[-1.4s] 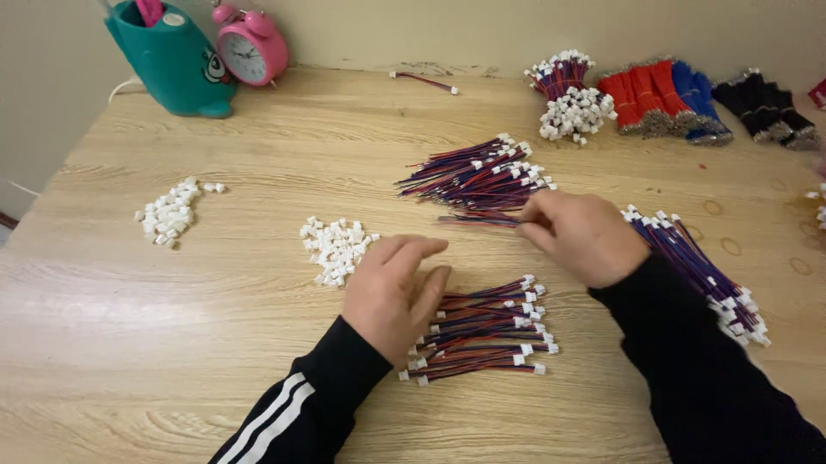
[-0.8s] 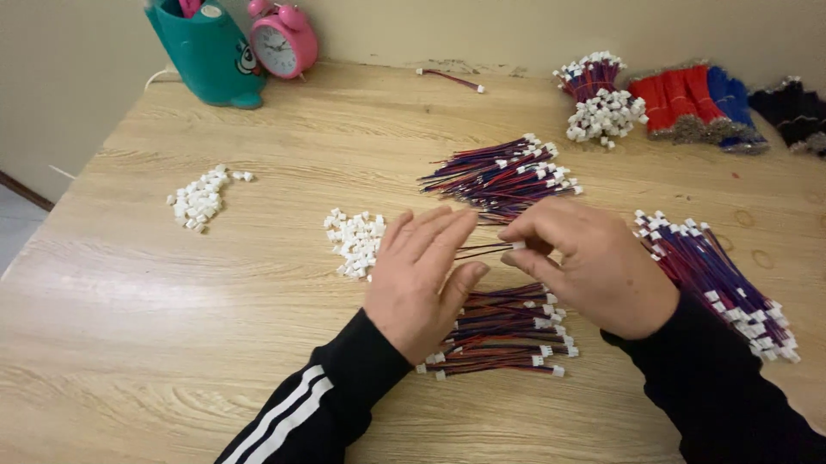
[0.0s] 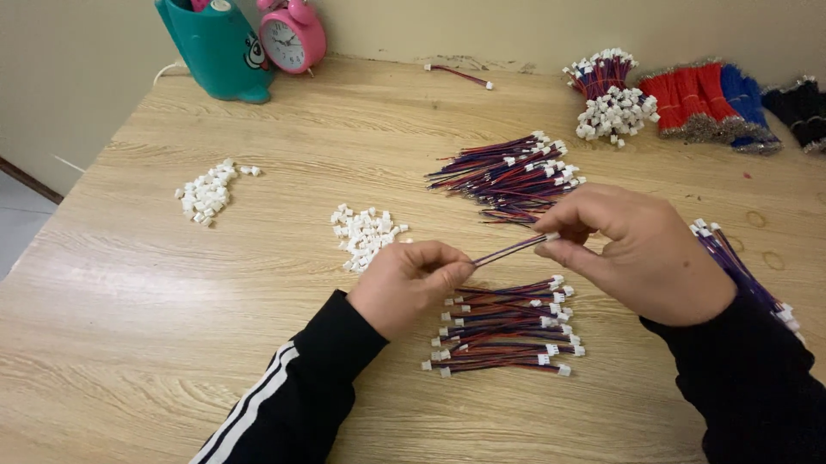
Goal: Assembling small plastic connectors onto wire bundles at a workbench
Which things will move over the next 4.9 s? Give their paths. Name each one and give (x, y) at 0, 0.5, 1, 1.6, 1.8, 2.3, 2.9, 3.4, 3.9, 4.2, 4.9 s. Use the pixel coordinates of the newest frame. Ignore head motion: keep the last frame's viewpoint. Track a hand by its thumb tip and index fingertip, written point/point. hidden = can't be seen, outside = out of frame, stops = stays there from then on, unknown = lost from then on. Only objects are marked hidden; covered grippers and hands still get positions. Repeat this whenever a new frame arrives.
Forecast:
red, blue and black wire set with white plug: (506, 251) (503, 283) (508, 246) (487, 258) (488, 259) (485, 258) (491, 257) (488, 263) stops
left hand: (470, 269)/(471, 274) (494, 276)/(497, 289) (451, 257)/(449, 269) (464, 258)/(471, 253) (470, 260)/(469, 263) (467, 257)/(468, 256) (384, 196)/(376, 199) (424, 252)/(420, 241) (464, 261)/(461, 246) stops
right hand: (539, 248)/(538, 234) (502, 285)/(499, 271) (561, 249)/(558, 223) (497, 260)/(502, 272) (498, 260)/(501, 274) (497, 258)/(489, 248) (496, 252)/(501, 265) (497, 261)/(492, 262) (495, 262)/(493, 267) (495, 263)/(492, 268) (491, 269)/(496, 275)

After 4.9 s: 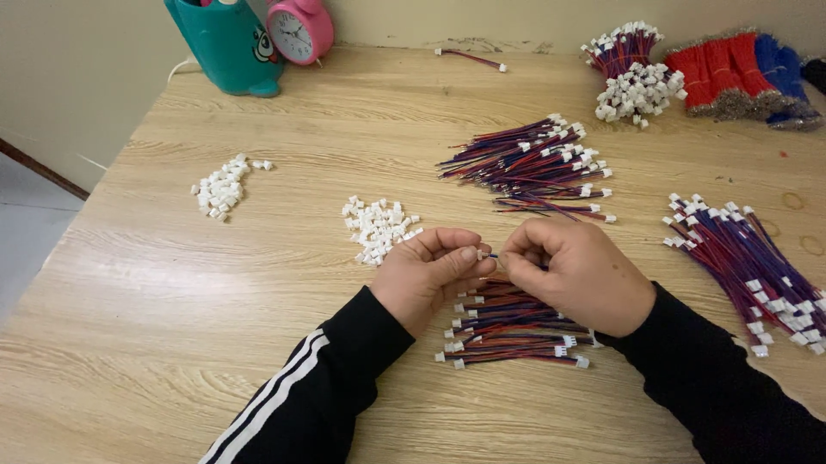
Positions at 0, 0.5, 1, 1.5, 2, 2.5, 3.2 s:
right hand: (503, 260)/(508, 265) (500, 261)/(508, 266) (496, 259)/(499, 264) (490, 257)/(485, 259) (497, 255)/(502, 262) (501, 257)/(513, 266) (501, 252)/(505, 257)

